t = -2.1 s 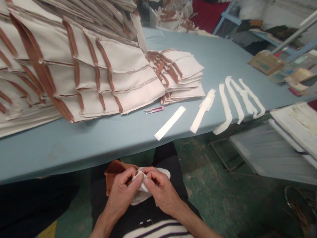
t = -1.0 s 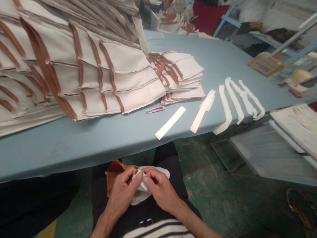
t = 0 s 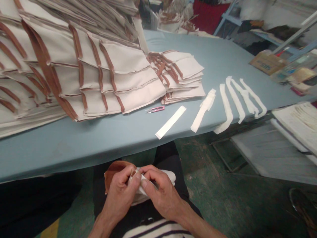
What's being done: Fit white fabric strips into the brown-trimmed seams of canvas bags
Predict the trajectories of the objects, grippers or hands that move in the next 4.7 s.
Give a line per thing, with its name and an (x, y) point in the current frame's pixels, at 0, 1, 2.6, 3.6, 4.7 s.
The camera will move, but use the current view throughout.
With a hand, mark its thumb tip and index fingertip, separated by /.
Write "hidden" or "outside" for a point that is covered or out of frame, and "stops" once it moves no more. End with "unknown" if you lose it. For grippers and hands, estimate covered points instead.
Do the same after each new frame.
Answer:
white fabric strip: (141, 186) (137, 190) (138, 205) (138, 206) (141, 202)
left hand: (139, 172)/(131, 188) (128, 176)/(120, 195) (129, 177)/(122, 196) (117, 194)/(132, 195) (117, 168)/(118, 189)
right hand: (141, 180)/(146, 191) (132, 190)/(139, 199) (119, 196)/(130, 170) (133, 190)/(140, 189) (142, 168)/(138, 181)

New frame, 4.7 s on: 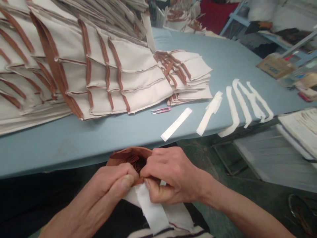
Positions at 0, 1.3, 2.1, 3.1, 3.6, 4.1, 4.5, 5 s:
brown-trimmed canvas bag: (148, 186) (153, 185) (150, 187) (156, 184) (158, 184) (159, 186) (166, 184) (166, 187)
white fabric strip: (153, 210) (165, 217) (166, 218) (168, 208) (173, 208) hidden hidden hidden
left hand: (127, 173)/(127, 195) (149, 192)/(142, 215) (152, 197)/(148, 214) (153, 184)/(148, 210) (156, 190)/(156, 216) (198, 208)/(191, 219) (212, 212)/(202, 214) (208, 210)/(205, 206)
right hand: (152, 174)/(148, 187) (150, 189)/(154, 197) (163, 172)/(162, 192) (168, 146)/(165, 170) (169, 156)/(168, 176) (143, 165)/(155, 176) (139, 167)/(149, 172) (139, 172)/(149, 176)

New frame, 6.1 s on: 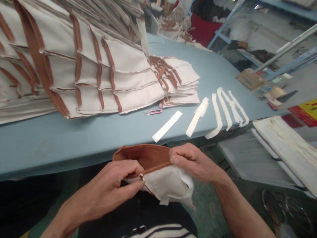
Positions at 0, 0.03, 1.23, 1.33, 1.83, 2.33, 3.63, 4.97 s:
brown-trimmed canvas bag: (155, 175) (154, 174) (144, 178) (143, 180) (145, 180) (140, 181) (122, 191) (119, 196)
white fabric strip: (185, 184) (185, 184) hidden hidden hidden hidden (73, 232) (111, 237)
left hand: (139, 179)/(137, 189) (139, 179)/(136, 189) (137, 180)/(130, 195) (137, 182)/(131, 196) (137, 184)/(135, 197) (113, 165)/(109, 191) (122, 157)/(108, 183) (103, 194)/(69, 216)
right hand: (168, 157)/(182, 168) (167, 156)/(181, 167) (147, 178)/(153, 185) (148, 181)/(151, 186) (140, 192)/(146, 189) (158, 172)/(177, 178) (120, 186)/(146, 178) (136, 168)/(149, 176)

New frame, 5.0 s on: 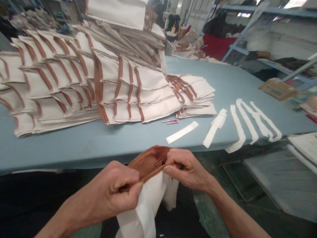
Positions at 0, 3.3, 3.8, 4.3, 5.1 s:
brown-trimmed canvas bag: (157, 95) (161, 136) (154, 140) (139, 161) (167, 166)
brown-trimmed canvas bag: (135, 95) (135, 95) (135, 95) (146, 92) (146, 95)
left hand: (136, 182)/(118, 190) (137, 124)/(138, 126) (133, 129)/(135, 129) (138, 84)/(140, 86) (131, 147)/(132, 147)

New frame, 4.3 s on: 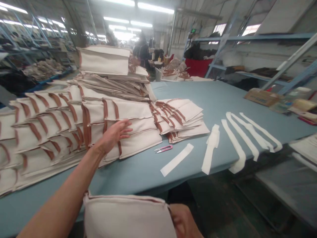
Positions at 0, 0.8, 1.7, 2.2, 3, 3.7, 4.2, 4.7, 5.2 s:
brown-trimmed canvas bag: (129, 218) (162, 222) (152, 216) (151, 227) outside (142, 237) (142, 235) (142, 232) (144, 234)
left hand: (127, 122)/(130, 121) (120, 198)/(124, 191) (147, 219)/(147, 223) (144, 213)/(143, 231) (139, 217)/outside (140, 230)/outside (143, 218)/outside (143, 214)/(145, 232) (144, 217)/outside

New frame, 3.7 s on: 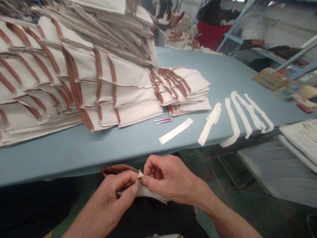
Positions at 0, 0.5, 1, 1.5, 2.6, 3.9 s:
brown-trimmed canvas bag: (140, 187) (140, 186) (140, 183) (142, 185) (146, 191) (130, 188)
left hand: (139, 182)/(142, 194) (142, 174)/(143, 190) (142, 171)/(143, 184) (142, 172)/(140, 191) (142, 177)/(137, 191) (131, 179)/(142, 179)
right hand: (144, 181)/(148, 181) (145, 167)/(145, 175) (146, 165)/(146, 172) (146, 168)/(148, 175) (149, 169)/(152, 171) (142, 188)/(135, 180)

